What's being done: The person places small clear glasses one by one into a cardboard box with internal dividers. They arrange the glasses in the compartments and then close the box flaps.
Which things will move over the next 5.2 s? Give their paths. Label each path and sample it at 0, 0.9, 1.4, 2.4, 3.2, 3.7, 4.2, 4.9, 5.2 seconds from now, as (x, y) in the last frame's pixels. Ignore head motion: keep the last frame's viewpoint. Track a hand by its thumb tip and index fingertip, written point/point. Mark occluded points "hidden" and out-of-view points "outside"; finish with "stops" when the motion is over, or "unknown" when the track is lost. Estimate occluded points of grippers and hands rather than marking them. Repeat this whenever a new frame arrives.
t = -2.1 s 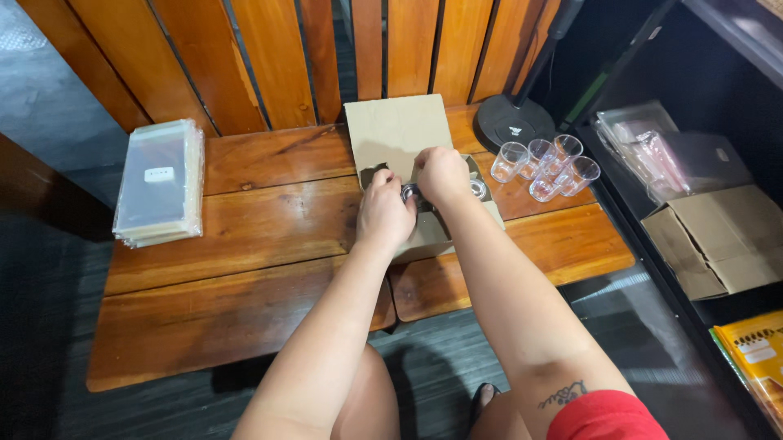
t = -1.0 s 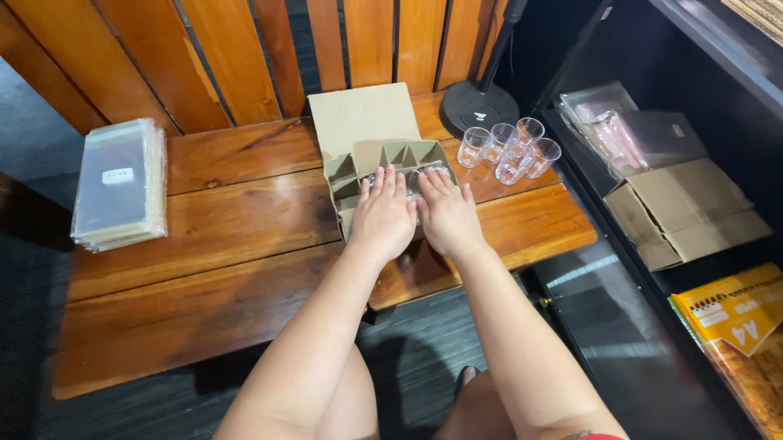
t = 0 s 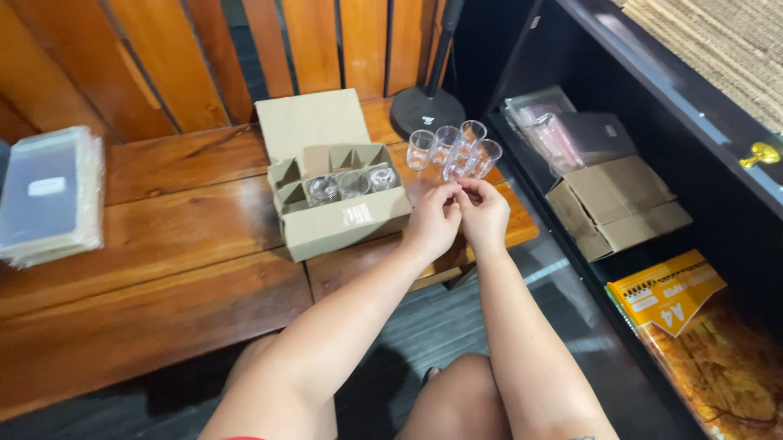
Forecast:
small clear glass: (460, 160) (457, 163) (461, 161) (284, 189) (287, 204) stops
left hand: (456, 205)/(459, 188) (455, 188)/(444, 160) (461, 202)/(446, 153) (276, 228)/(262, 186) (286, 228)/(271, 197) (292, 232)/(272, 202) (414, 224)/(415, 199) (471, 189)/(468, 165) (472, 177)/(467, 150)
right hand: (457, 191)/(458, 180) (455, 179)/(472, 168) (460, 173)/(481, 159) (287, 210)/(306, 171) (296, 209)/(294, 189) (308, 217)/(303, 201) (416, 210)/(415, 197) (498, 181)/(502, 174) (482, 166)/(501, 153)

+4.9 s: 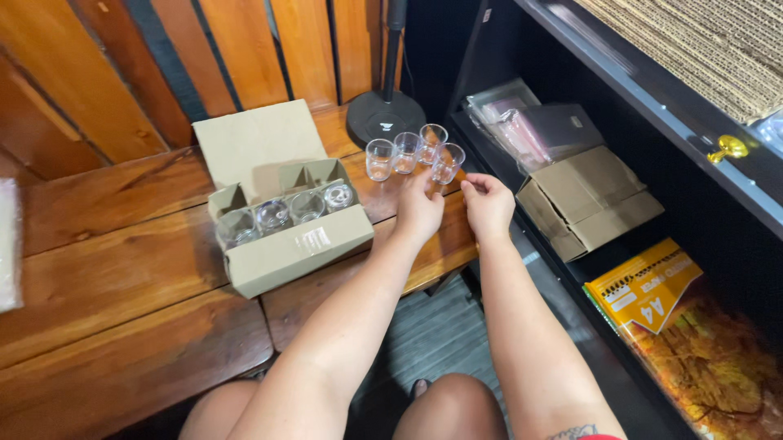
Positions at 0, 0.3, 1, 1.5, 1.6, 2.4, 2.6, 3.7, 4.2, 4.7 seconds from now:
small clear glass: (447, 164) (447, 163) (431, 171) (348, 152) (338, 152) (330, 174) (319, 174) stops
left hand: (436, 195)/(431, 170) (436, 183)/(429, 154) (425, 206)/(416, 161) (339, 186)/(329, 142) (330, 185)/(321, 143) (322, 196)/(307, 172) (294, 174)/(297, 154) (284, 176)/(285, 181) (280, 178)/(285, 183) (278, 183)/(283, 180)
right hand: (463, 185)/(466, 178) (445, 170)/(464, 154) (424, 183)/(446, 162) (341, 169)/(367, 134) (331, 168)/(357, 134) (329, 181)/(341, 158) (325, 182)/(322, 151) (325, 182)/(311, 172) (325, 183)/(315, 160) (324, 180)/(317, 151)

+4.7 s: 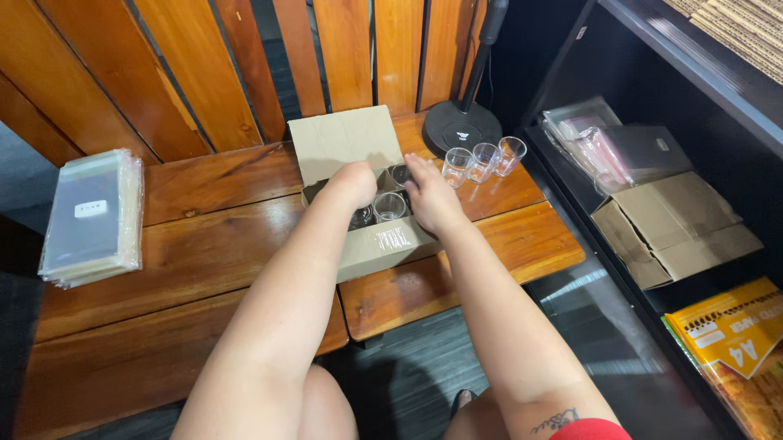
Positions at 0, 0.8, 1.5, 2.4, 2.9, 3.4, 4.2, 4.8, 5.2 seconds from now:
small clear glass: (456, 167) (456, 167) (461, 165) (432, 170) (403, 178) (387, 176) (376, 181) (386, 181) (386, 181)
left hand: (367, 183)/(369, 180) (433, 164)/(433, 156) (457, 176)/(461, 149) (427, 189)/(411, 163) (371, 192)/(373, 181) (367, 195)/(369, 187) (370, 196)/(372, 187) (372, 181)/(363, 163) (387, 171)/(392, 167)
right hand: (409, 184)/(404, 155) (477, 187)/(486, 176) (458, 182)/(475, 172) (436, 186)/(454, 166) (400, 190)/(415, 159) (385, 183)/(387, 149) (377, 189)/(371, 183) (409, 208)/(401, 195) (411, 208)/(402, 197)

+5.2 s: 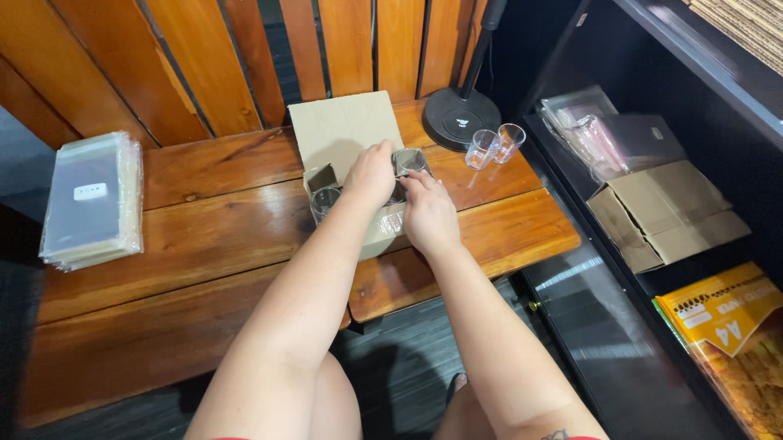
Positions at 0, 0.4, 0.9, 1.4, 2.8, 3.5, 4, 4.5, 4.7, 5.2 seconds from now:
left hand: (387, 155)/(391, 152) (413, 146)/(407, 150) (420, 145)/(421, 151) (406, 147)/(398, 156) (403, 144)/(391, 156) (393, 174)/(380, 151) (421, 134)/(399, 133) (479, 156)/(471, 130) (479, 154)/(475, 130) (482, 160)/(475, 134)
right hand: (410, 192)/(400, 182) (406, 193)/(401, 187) (404, 194)/(402, 190) (405, 194)/(406, 192) (405, 192)/(407, 191) (404, 204)/(406, 191) (478, 176)/(473, 173) (481, 159)/(499, 151) stops

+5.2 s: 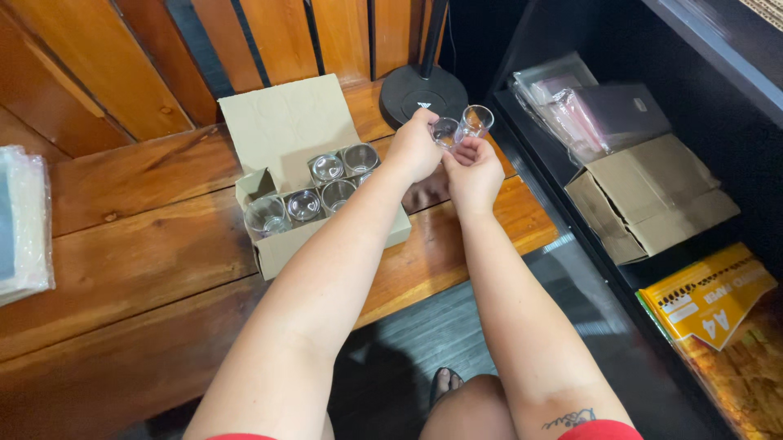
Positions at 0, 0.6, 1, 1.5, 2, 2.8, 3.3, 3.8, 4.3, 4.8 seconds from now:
small clear glass: (445, 136) (328, 133) (294, 158) (282, 175) (288, 175) hidden hidden hidden hidden hidden
left hand: (444, 152)/(436, 121) (302, 144)/(326, 112) (266, 166)/(289, 135) (269, 164)/(278, 169) (275, 169)/(290, 157) (313, 159)/(314, 164) (318, 163)/(314, 161) (321, 164)/(313, 162) (321, 165)/(313, 163) (320, 155)/(308, 152)
right hand: (441, 152)/(463, 140) (328, 158)/(353, 116) (287, 180)/(315, 142) (281, 196)/(295, 159) (301, 188)/(308, 169) (365, 197)/(372, 174) (370, 194)/(373, 179) (371, 195)/(370, 187) (370, 196)/(369, 189) (376, 192)/(377, 186)

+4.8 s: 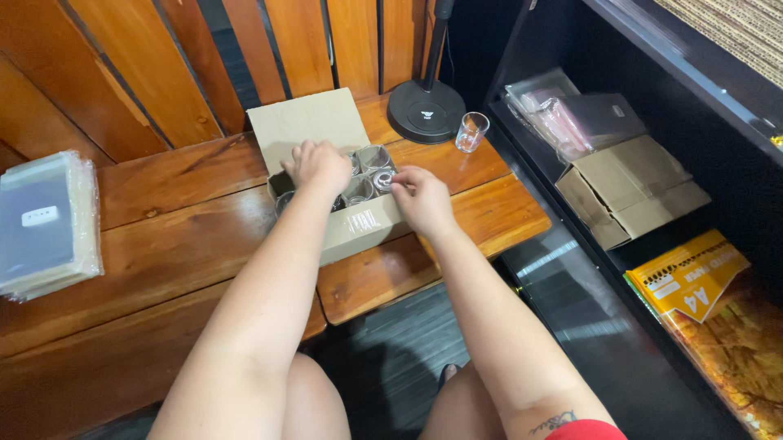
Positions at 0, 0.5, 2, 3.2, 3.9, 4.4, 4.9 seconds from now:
small clear glass: (471, 132) (467, 132) (398, 165) (278, 170) stops
left hand: (342, 154)/(331, 152) (459, 151)/(459, 138) (384, 204)/(374, 159) (263, 177)/(268, 169) (263, 176)/(267, 178) (263, 177)/(270, 176) (265, 190)/(270, 177)
right hand: (391, 185)/(392, 180) (476, 156)/(493, 142) (389, 185)/(411, 149) (282, 165)/(266, 144) (274, 165)/(262, 140) (277, 173)/(261, 153) (269, 182)/(265, 167)

